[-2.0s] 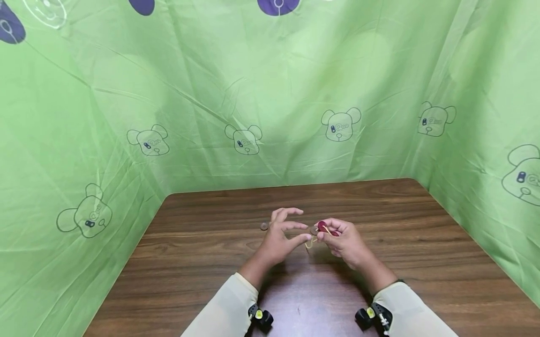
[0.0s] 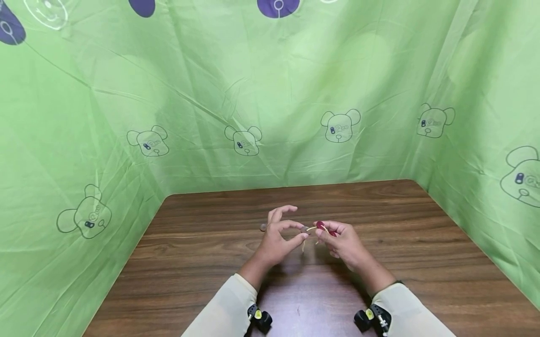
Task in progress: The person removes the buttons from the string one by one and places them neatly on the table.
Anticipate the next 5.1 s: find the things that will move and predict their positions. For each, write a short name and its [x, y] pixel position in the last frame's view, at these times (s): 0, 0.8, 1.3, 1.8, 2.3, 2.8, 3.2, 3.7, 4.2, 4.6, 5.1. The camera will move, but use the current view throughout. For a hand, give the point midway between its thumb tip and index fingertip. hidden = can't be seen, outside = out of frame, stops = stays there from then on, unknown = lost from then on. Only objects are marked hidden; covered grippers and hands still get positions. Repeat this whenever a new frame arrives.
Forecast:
yellow string: [311, 228] [311, 226] [309, 228] [310, 227] [312, 222] stops
gray translucent button: [305, 229] [300, 226] [296, 224] [296, 223] [293, 222] [290, 222] [291, 223] [291, 223] [289, 221] stops
red button: [320, 225] [319, 226] [318, 234] [319, 230] hidden hidden hidden hidden hidden [337, 216] [336, 216]
left hand: [306, 235] [300, 231] [296, 228] [296, 228] [292, 227] [291, 227] [290, 228] [291, 228] [289, 226] [287, 226] [284, 225]
right hand: [313, 231] [317, 229] [317, 232] [316, 238] [322, 228] [329, 222] [336, 217] [338, 216] [338, 217] [337, 220] [335, 220]

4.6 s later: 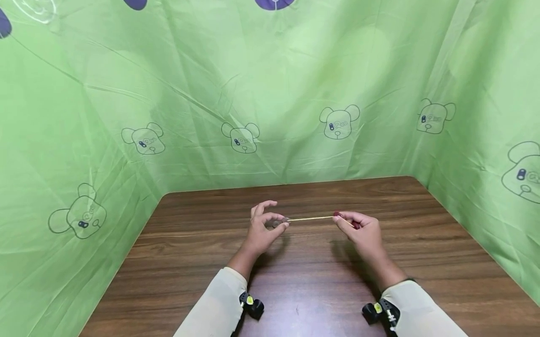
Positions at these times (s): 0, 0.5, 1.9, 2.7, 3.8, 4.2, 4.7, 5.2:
yellow string: [314, 218] [313, 217] [328, 228] [328, 227] [323, 228] [320, 230] [316, 238] [316, 242]
gray translucent button: [286, 219] [283, 218] [294, 220] [298, 221] stops
red button: [336, 214] [335, 214] [336, 212] [336, 212] [329, 214] [325, 217] [318, 224] [315, 229]
left hand: [286, 225] [282, 223] [292, 223] [297, 225] [295, 223] [305, 225] [309, 227] [311, 233]
right hand: [336, 218] [334, 218] [336, 217] [336, 217] [331, 220] [327, 223] [319, 230] [316, 234]

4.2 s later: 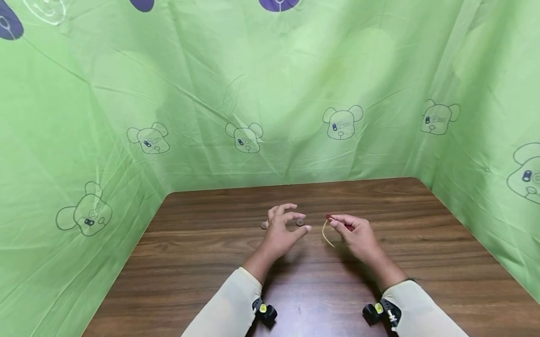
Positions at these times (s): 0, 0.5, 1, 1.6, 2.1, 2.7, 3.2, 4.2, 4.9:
yellow string: [323, 230] [319, 238] [318, 242] [319, 244] [317, 245] [311, 241] [312, 229] [310, 227] [328, 251]
red button: [328, 217] [321, 225] [317, 229] [316, 230] [314, 231] [308, 230] [300, 226] [284, 223] [275, 223]
left hand: [308, 225] [312, 227] [314, 232] [316, 234] [316, 235] [311, 234] [302, 230] [285, 226] [273, 226]
right hand: [329, 223] [322, 230] [319, 234] [318, 236] [318, 237] [321, 237] [322, 238] [327, 232] [330, 227]

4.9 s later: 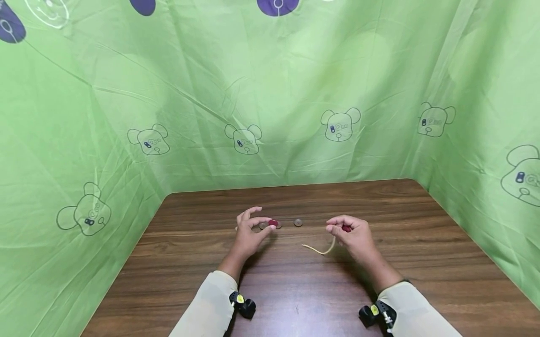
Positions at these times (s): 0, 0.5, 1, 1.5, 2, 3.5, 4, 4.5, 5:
red button: [273, 224] [265, 227] [264, 229] [263, 232] stops
left hand: [272, 226] [264, 230] [262, 234] [262, 236] [261, 239] [260, 240] [260, 239] [258, 235] [256, 231]

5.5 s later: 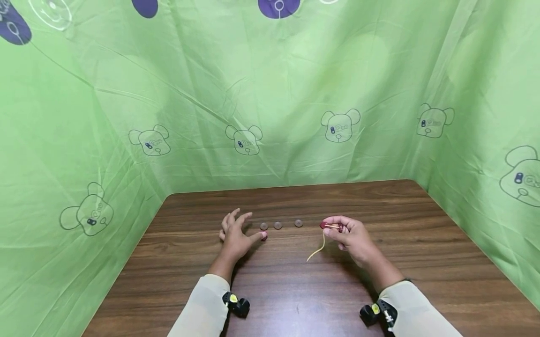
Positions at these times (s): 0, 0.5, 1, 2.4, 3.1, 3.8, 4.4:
yellow string: [324, 243] [323, 244] [322, 244] [320, 245] [319, 245] [317, 244] [312, 228]
red button: [324, 225] [322, 228] [322, 228] [318, 232] [317, 232] [314, 231] [304, 227]
left hand: [257, 225] [270, 225] [297, 231] [315, 233] [315, 235] [314, 235] [305, 229]

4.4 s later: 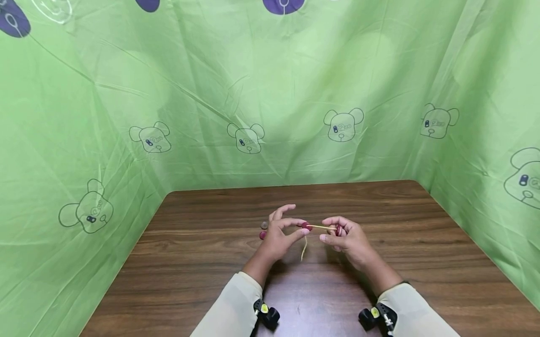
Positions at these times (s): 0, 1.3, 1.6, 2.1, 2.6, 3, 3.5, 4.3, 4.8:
yellow string: [314, 227] [318, 219] [316, 219] [316, 218] [333, 233] stops
red button: [306, 227] [291, 222] [286, 221] [282, 222] [280, 226] [280, 230] [279, 232] stops
red button: [338, 230] [352, 223] [353, 222] [354, 222] [354, 223] [353, 222] [353, 223] [352, 223] hidden
left hand: [307, 229] [292, 225] [287, 224] [280, 225] [278, 229] [278, 233] [279, 236] stops
right hand: [321, 233] [338, 221] stops

